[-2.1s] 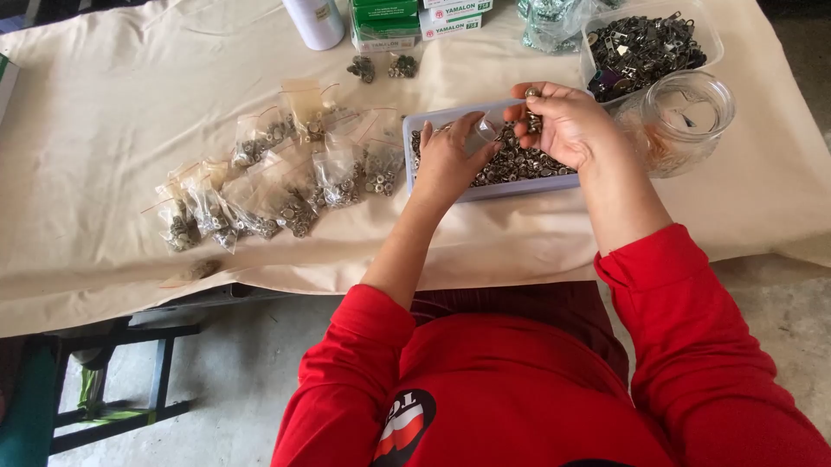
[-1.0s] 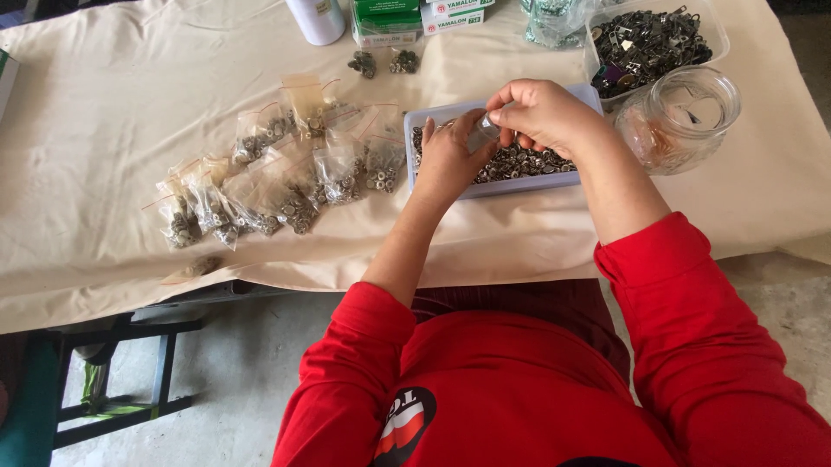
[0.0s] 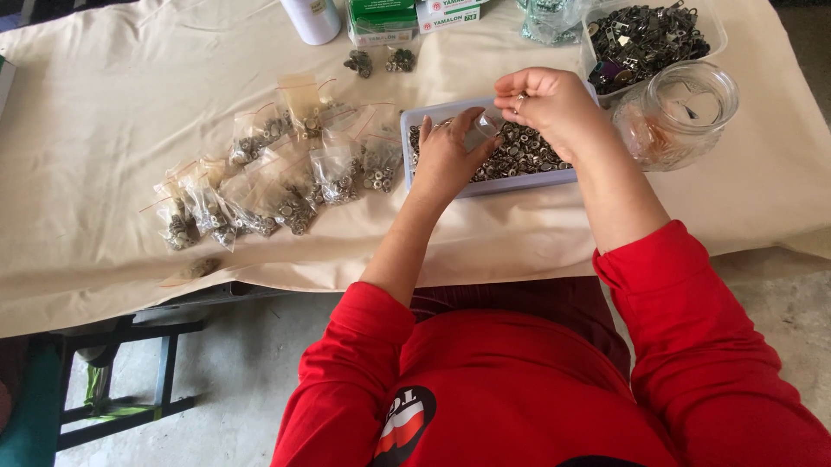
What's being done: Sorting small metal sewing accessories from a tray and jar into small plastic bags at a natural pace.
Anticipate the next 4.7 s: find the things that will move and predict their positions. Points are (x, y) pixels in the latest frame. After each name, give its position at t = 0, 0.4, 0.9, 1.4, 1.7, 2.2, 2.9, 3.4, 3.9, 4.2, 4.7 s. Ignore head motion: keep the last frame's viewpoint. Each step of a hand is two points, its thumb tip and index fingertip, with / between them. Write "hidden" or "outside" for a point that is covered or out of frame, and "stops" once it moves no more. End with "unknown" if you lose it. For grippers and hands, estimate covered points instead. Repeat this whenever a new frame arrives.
handful of small metal fasteners: (518, 102) (503, 106) (496, 114) (518, 103) (507, 108) (507, 108) hidden hidden hidden hidden hidden
handful of small metal fasteners: hidden hidden hidden hidden hidden hidden hidden hidden hidden (514, 128) (533, 122)
right hand: (508, 104)/(497, 89) (500, 116)/(485, 98) (500, 105)/(486, 94) (521, 94)/(512, 79) (508, 102)/(493, 90) (511, 108)/(491, 84) (503, 108)/(475, 101) (482, 165)/(497, 142) (499, 158)/(511, 153) (515, 114)/(511, 109) (528, 101)/(519, 103)

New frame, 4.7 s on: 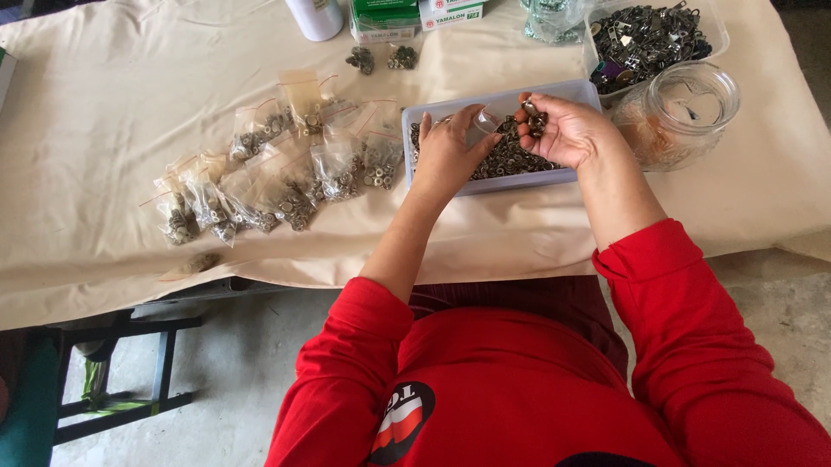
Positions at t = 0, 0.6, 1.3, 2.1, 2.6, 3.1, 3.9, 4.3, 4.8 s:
right hand: (530, 98)/(521, 100) (529, 87)/(531, 93) (508, 97)/(500, 98) (532, 94)/(523, 83) (535, 82)/(520, 97) (516, 92)/(506, 95) (511, 90)/(500, 89) (520, 117)/(509, 106) (520, 112)/(509, 104)

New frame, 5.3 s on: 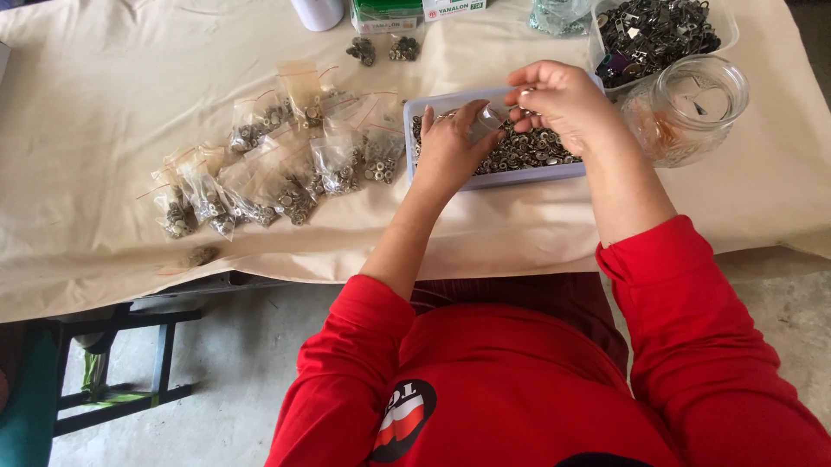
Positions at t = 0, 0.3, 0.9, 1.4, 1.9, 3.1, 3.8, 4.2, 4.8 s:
right hand: (520, 99)/(510, 84) (524, 117)/(517, 111) (502, 99)/(500, 92) (502, 93)/(491, 86) (563, 53)/(493, 35) (547, 83)/(545, 83) (531, 94)/(527, 85) (542, 93)/(542, 84) (512, 108)/(491, 97)

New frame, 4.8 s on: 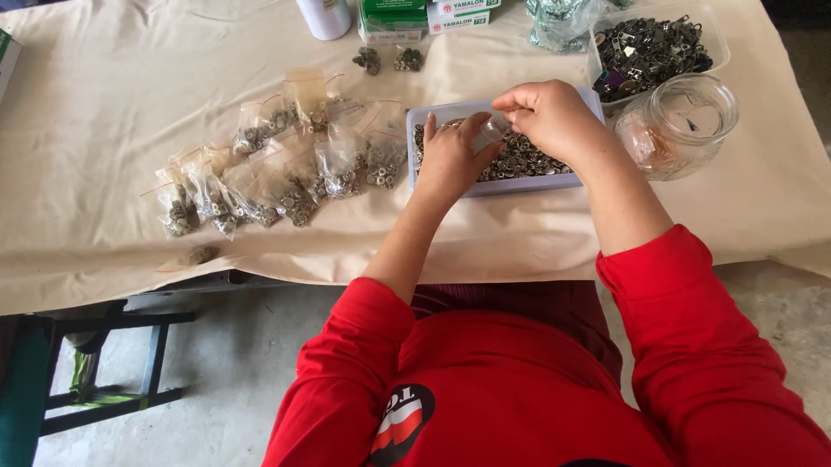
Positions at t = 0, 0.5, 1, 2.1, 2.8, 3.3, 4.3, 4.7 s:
right hand: (513, 118)/(493, 107) (525, 103)/(519, 83) (509, 112)/(487, 91) (518, 148)/(514, 140) (510, 121)/(507, 110) (513, 119)/(502, 111) (507, 109)/(503, 101) (523, 159)/(528, 150)

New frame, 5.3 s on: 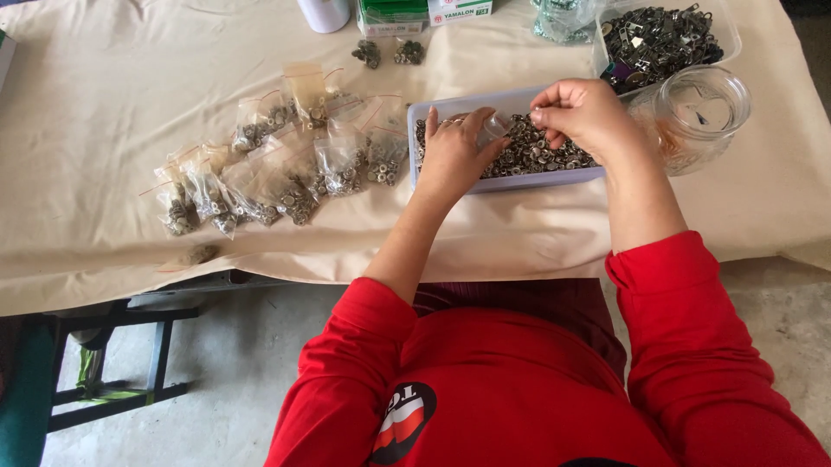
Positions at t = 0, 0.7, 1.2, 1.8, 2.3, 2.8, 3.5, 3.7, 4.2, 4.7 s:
left hand: (505, 143)/(490, 113) (505, 143)/(490, 112) (505, 143)/(491, 112) (507, 143)/(492, 113) (505, 144)/(491, 112) (505, 144)/(489, 112) (504, 144)/(491, 114) (502, 145)/(491, 114) (504, 144)/(490, 112) (495, 128)/(492, 90)
right hand: (536, 118)/(531, 111) (510, 107)/(510, 104) (515, 110)/(510, 104) (516, 109)/(508, 103) (511, 105)/(508, 94) (531, 157)/(530, 154) (536, 114)/(536, 108) (518, 111)/(515, 107) (511, 109)/(507, 105) (525, 114)/(523, 84)

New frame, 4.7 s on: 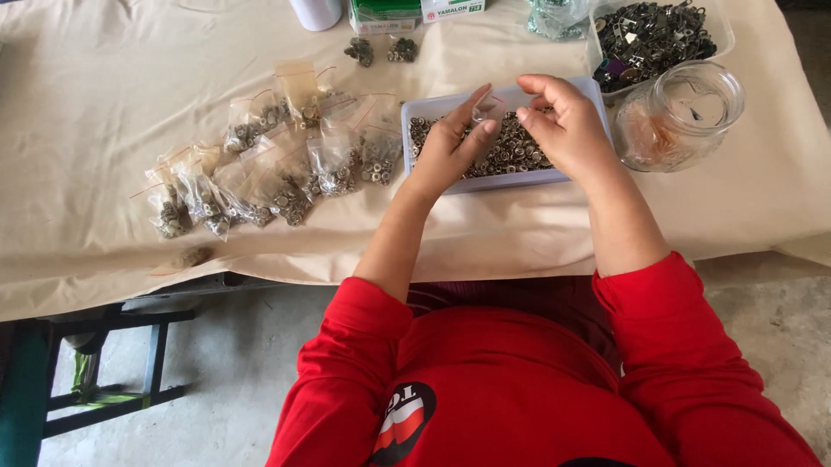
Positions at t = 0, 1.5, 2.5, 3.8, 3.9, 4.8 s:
small clear zip bag with metal fasteners: (486, 117) (345, 174) stops
empty clear zip bag with red strip: hidden hidden hidden (720, 93) (728, 86) (508, 161)
left hand: (491, 125)/(488, 87) (346, 162)/(358, 161) (352, 198)/(301, 145) (423, 203)/(374, 140) (437, 206)/(394, 139) (503, 166)/(506, 166)
right hand: (521, 111)/(519, 81) (537, 175)/(540, 164) (552, 178)/(551, 169) (735, 76)/(725, 52) (754, 64)/(747, 37) (511, 180)/(516, 153)

